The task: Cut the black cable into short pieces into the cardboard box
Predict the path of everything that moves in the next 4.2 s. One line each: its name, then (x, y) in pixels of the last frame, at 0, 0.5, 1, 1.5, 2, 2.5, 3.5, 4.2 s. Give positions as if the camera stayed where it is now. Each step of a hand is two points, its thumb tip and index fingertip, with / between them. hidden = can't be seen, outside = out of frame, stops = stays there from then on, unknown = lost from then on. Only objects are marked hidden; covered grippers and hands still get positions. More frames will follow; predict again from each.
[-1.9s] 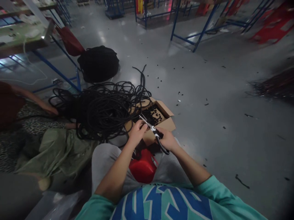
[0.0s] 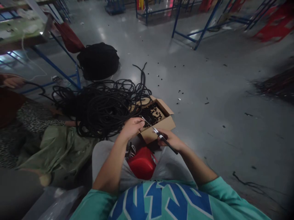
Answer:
black-handled scissors: (158, 134) (158, 132) (158, 131) (156, 129) (158, 129) (158, 131) (158, 125) (157, 130)
length of black cable: (130, 144) (132, 140) (134, 145) (139, 135) (138, 138) (138, 138) (136, 136) (136, 141)
left hand: (148, 123)/(146, 125) (149, 124)/(147, 126) (147, 122)/(148, 124) (148, 119)/(146, 124) (148, 118)/(146, 119) (145, 121)/(145, 120) (147, 116)/(146, 115) (146, 121)/(145, 121)
right hand: (159, 144)/(152, 132) (159, 140)/(152, 130) (158, 141)/(151, 131) (155, 138)/(150, 130) (158, 139)/(151, 127) (157, 141)/(152, 132) (156, 132)/(153, 126) (154, 139)/(151, 126)

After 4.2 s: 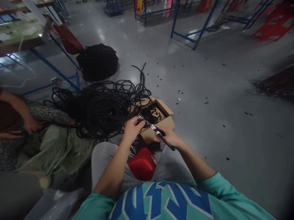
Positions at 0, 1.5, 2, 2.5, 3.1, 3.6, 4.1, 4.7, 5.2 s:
black-handled scissors: (156, 131) (153, 131) (156, 131) (156, 129) (156, 129) (153, 125) (151, 123) (153, 125) (156, 128)
length of black cable: (136, 142) (138, 143) (138, 144) (139, 142) (135, 142) (136, 139) (135, 138) (135, 135) (132, 139)
left hand: (145, 121)/(145, 121) (144, 123)/(145, 120) (147, 124)/(147, 121) (148, 121)/(147, 118) (146, 121)/(147, 119) (146, 116)/(145, 121) (144, 113)/(145, 120) (144, 117)/(143, 116) (143, 119)/(144, 118)
right hand: (154, 140)/(151, 127) (153, 140)/(149, 133) (154, 140)/(149, 129) (156, 138)/(151, 132) (155, 137)/(150, 129) (153, 132)/(148, 126) (151, 130)/(147, 125) (154, 133)/(149, 127) (157, 137)/(151, 129)

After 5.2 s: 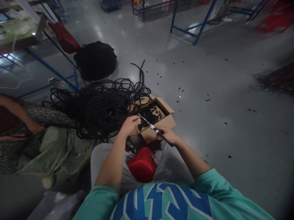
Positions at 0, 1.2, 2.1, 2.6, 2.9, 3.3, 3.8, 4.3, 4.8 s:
black-handled scissors: (155, 130) (155, 128) (156, 129) (155, 130) (155, 128) (158, 128) (156, 134) stops
length of black cable: (131, 141) (134, 140) (133, 136) (133, 137) (134, 136) (135, 136) (136, 146) (136, 148) (134, 150)
left hand: (142, 120)/(142, 119) (145, 119)/(145, 123) (142, 119)/(141, 118) (141, 119)/(142, 118) (142, 116)/(143, 118) (143, 118)/(141, 115) (148, 127)/(144, 127) (148, 129)/(144, 127) (144, 128)/(145, 125)
right hand: (156, 139)/(150, 130) (155, 137)/(149, 129) (157, 138)/(149, 128) (155, 138)/(149, 130) (155, 136)/(150, 129) (156, 137)/(153, 124) (155, 145)/(150, 131) (158, 145)/(151, 135) (156, 146)/(149, 133)

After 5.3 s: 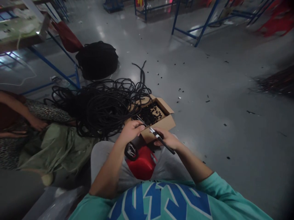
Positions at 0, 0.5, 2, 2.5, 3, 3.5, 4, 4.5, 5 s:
black-handled scissors: (155, 133) (155, 132) (156, 122) (156, 131) (158, 144) (159, 150) (160, 152) stops
length of black cable: (133, 146) (135, 146) (138, 131) (136, 135) (134, 150) (135, 158) (138, 162) stops
left hand: (145, 127)/(145, 129) (146, 125)/(145, 122) (142, 114)/(143, 116) (140, 120)/(140, 116) (143, 132)/(141, 132) (145, 140)/(145, 142) (145, 146)/(147, 150) (145, 146)/(147, 148) (143, 147)/(144, 144)
right hand: (154, 144)/(149, 131) (155, 141)/(150, 132) (153, 129)/(151, 124) (155, 140)/(152, 134) (155, 154)/(150, 137) (156, 162)/(151, 142) (159, 163)/(152, 142) (161, 163)/(153, 141) (163, 161)/(154, 142)

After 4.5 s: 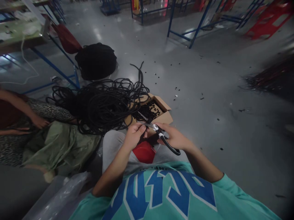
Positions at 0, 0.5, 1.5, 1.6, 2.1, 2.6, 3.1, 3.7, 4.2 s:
black-handled scissors: (159, 133) (160, 133) (160, 135) (159, 135) (160, 134) (160, 134) (159, 133) (157, 131) (156, 127)
length of black cable: (141, 139) (140, 139) (140, 139) (140, 139) (142, 138) (139, 140) (139, 140) (137, 142) (135, 141)
left hand: (146, 125)/(148, 129) (145, 125)/(145, 125) (148, 124)/(147, 131) (148, 125)/(147, 130) (148, 127)/(147, 125) (146, 126)/(146, 126) (146, 125)/(144, 122) (143, 123)/(145, 124) (144, 120)/(145, 118)
right hand: (159, 140)/(152, 125) (161, 139)/(154, 125) (160, 144)/(153, 137) (160, 144)/(154, 138) (159, 145)/(153, 137) (158, 145)/(152, 136) (157, 142)/(152, 134) (157, 141)/(151, 131) (155, 137)/(150, 129)

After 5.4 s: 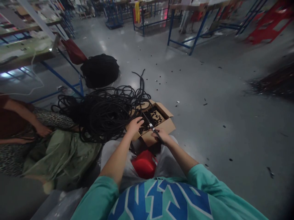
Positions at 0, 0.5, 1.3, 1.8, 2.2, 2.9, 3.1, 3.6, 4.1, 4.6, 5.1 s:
black-handled scissors: (153, 128) (158, 135) (156, 138) (156, 140) (157, 140) (157, 138) (157, 138) (155, 136) (156, 130) (159, 138) (154, 140)
length of black cable: (133, 142) (134, 145) (135, 152) (135, 153) (135, 153) (135, 153) (135, 153) (131, 151) (129, 149) (131, 149) (134, 153)
left hand: (143, 121)/(144, 118) (143, 123)/(142, 122) (143, 129)/(143, 128) (145, 130)/(144, 129) (145, 132)/(144, 129) (145, 131)/(146, 127) (146, 131)/(146, 128) (144, 129)/(146, 130) (140, 123)/(142, 122) (139, 126)/(138, 124) (143, 131)/(140, 131)
right hand: (151, 135)/(149, 131) (155, 142)/(153, 132) (153, 146)/(151, 134) (154, 148)/(151, 138) (155, 149)/(151, 142) (155, 147)/(152, 140) (154, 147)/(151, 141) (154, 144)/(151, 138) (155, 138)/(152, 132) (155, 147)/(152, 135) (153, 149)/(149, 135)

